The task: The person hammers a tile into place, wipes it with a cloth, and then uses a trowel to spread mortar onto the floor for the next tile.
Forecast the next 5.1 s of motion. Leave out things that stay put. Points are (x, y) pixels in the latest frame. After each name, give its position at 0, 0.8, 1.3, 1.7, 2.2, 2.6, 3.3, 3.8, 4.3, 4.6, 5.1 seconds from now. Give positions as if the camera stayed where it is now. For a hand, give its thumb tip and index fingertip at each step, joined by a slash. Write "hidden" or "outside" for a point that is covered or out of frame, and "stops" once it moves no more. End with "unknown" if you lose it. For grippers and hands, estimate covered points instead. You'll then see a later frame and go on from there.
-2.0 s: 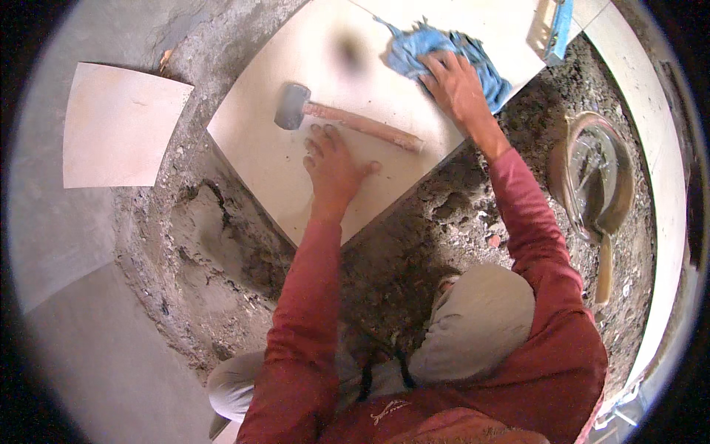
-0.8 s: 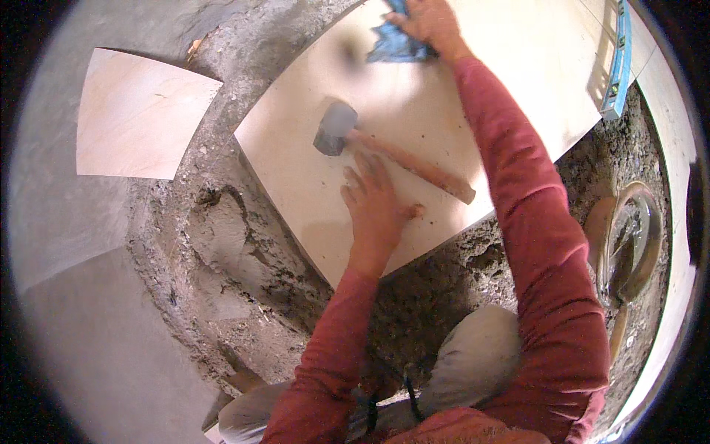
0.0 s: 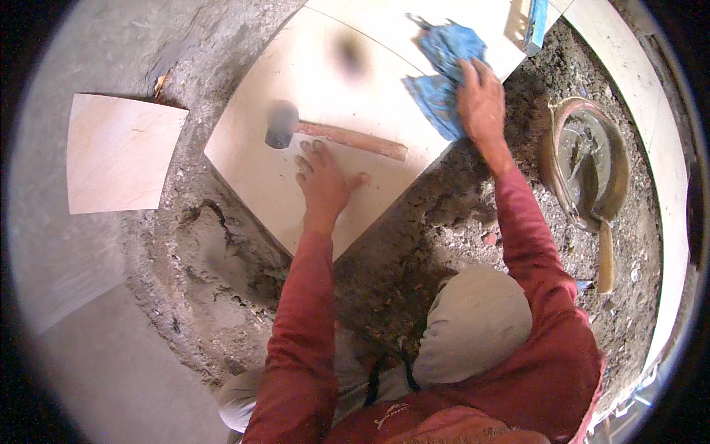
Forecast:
blue cloth: (446, 75) (431, 64) (481, 46) (489, 52) stops
rubber mallet with wooden handle: (327, 133) (327, 133) (327, 133) (327, 133) (327, 133) (327, 133) (328, 128) (364, 97) (328, 117) (359, 117) (323, 83)
right hand: (469, 86)/(466, 62) (452, 95)/(438, 73) (494, 8)/outside (414, 123)/(438, 95) (423, 126)/(438, 99) (440, 136)/(454, 111) (360, 154)/(368, 134) (405, 161)/(424, 152) (393, 179)/(416, 163) (413, 188)/(433, 176) (366, 130)/(382, 115)

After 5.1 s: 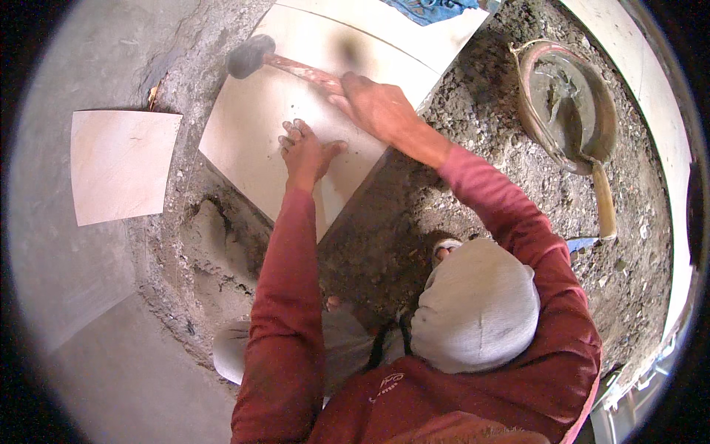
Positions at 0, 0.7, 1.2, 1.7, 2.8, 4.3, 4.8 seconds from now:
blue cloth: (430, 9) outside (335, 27) (411, 46) outside (190, 226) (243, 16)
rubber mallet with wooden handle: (293, 68) (298, 99) stops
right hand: (336, 102)/(350, 87) outside (298, 14)/(298, 6) (412, 53)/(403, 43) (395, 103)/(407, 70) (186, 214)/(174, 204) (219, 28)/(216, 9)

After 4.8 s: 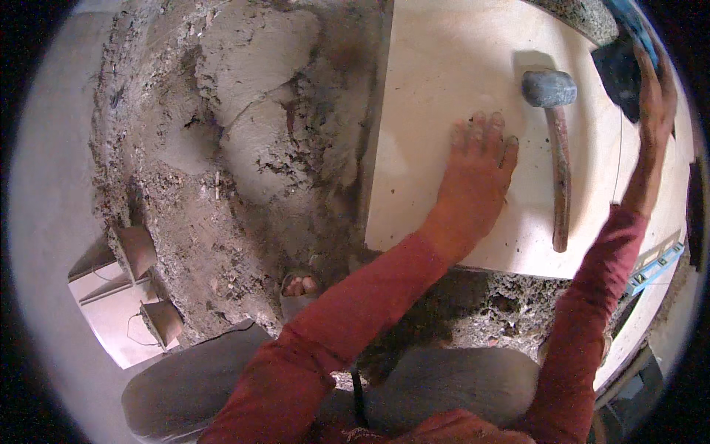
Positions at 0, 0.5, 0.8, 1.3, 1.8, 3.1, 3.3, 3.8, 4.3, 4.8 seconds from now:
blue cloth: (629, 55) (605, 92) (607, 146) (592, 237) hidden (646, 225) stops
left hand: (503, 196)/(514, 138) (498, 201)/(513, 140) (486, 196)/(509, 138) (483, 185)/(499, 125) (475, 170)/(488, 113) (479, 176)/(493, 115) (479, 185)/(496, 124) (488, 189)/(506, 130) (466, 145)/(473, 108) (152, 64)/(151, 40)

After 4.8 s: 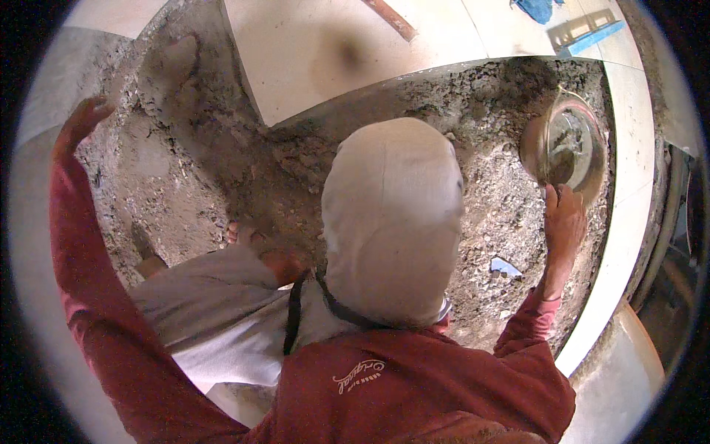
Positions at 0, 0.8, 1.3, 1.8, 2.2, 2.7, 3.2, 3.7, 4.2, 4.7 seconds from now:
steel trowel with wooden handle: (558, 181) (574, 223) (578, 201) (300, 148) (296, 128) (532, 102) (502, 77) (389, 107) (273, 175) (272, 145)
left hand: (110, 108)/(103, 102) (113, 29)/(126, 16) (108, 28)/(126, 11) unknown
right hand: (555, 188)/(564, 189) (577, 247)/(580, 247) (566, 248)/(577, 245) (340, 170)/(351, 150) (333, 141)/(346, 127) (536, 129)/(546, 131) (505, 92)/(521, 100) (405, 152)/(426, 163) (297, 210)/(315, 200) (315, 167)/(314, 148)

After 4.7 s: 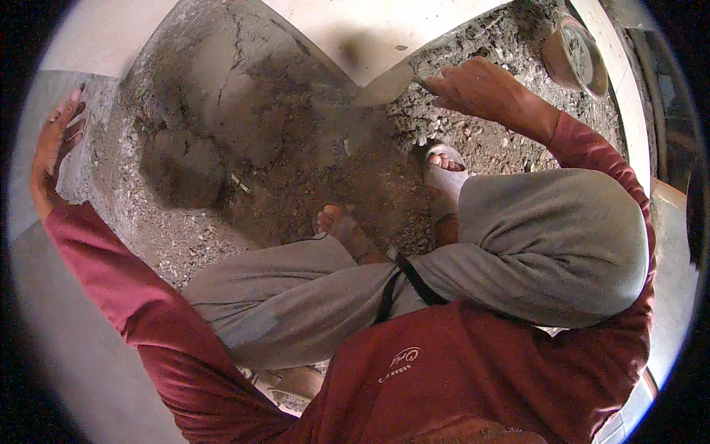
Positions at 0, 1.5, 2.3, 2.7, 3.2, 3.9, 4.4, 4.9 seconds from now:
steel trowel with wooden handle: (399, 84) (543, 80) (554, 71) (469, 7) outside (314, 16) (350, 46) (179, 114)
left hand: (73, 95)/(76, 94) (91, 102)/(94, 102) (194, 67)/(204, 58) (396, 220)/(403, 171) (395, 311)/(413, 250) (372, 346)/(391, 293) (303, 353)/(307, 316) (229, 240)/(219, 252)
right hand: (441, 102)/(436, 83) (540, 101)/(546, 94) (553, 100)/(558, 94) (506, 27)/(502, 15) outside outside (408, 61)/(399, 41) (186, 116)/(198, 111)

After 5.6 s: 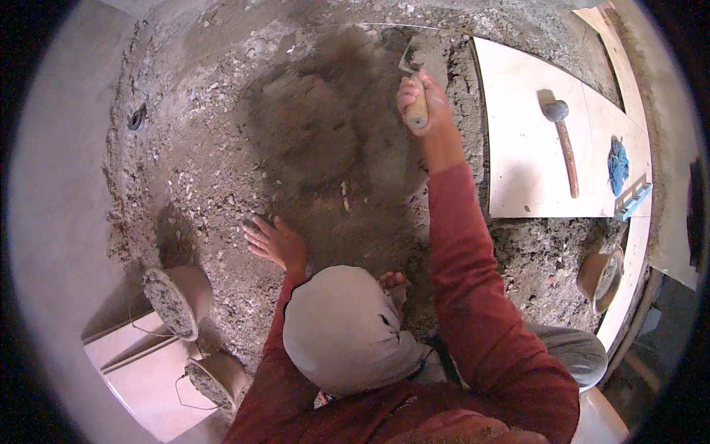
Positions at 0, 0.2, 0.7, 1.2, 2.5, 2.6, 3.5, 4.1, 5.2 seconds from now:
steel trowel with wooden handle: (419, 69) (442, 65) (446, 125) (417, 75) (412, 167) (369, 146) (352, 20) (325, 172) (444, 238)
left hand: (277, 219)/(253, 217) (280, 218)/(256, 216) (276, 218)/(257, 217) (278, 216)/(256, 215) (265, 242)/(243, 239) (264, 243)/(243, 241) (267, 241)/(245, 239) (263, 243)/(244, 238) (259, 240)/(240, 236)
right hand: (421, 69)/(411, 80) (446, 65)/(439, 73) (466, 137)/(466, 137) (448, 94)/(441, 81) (436, 209)/(446, 189) (393, 175)/(402, 155) (364, 31)/(370, 27) (360, 190)/(357, 180) (459, 244)/(453, 252)

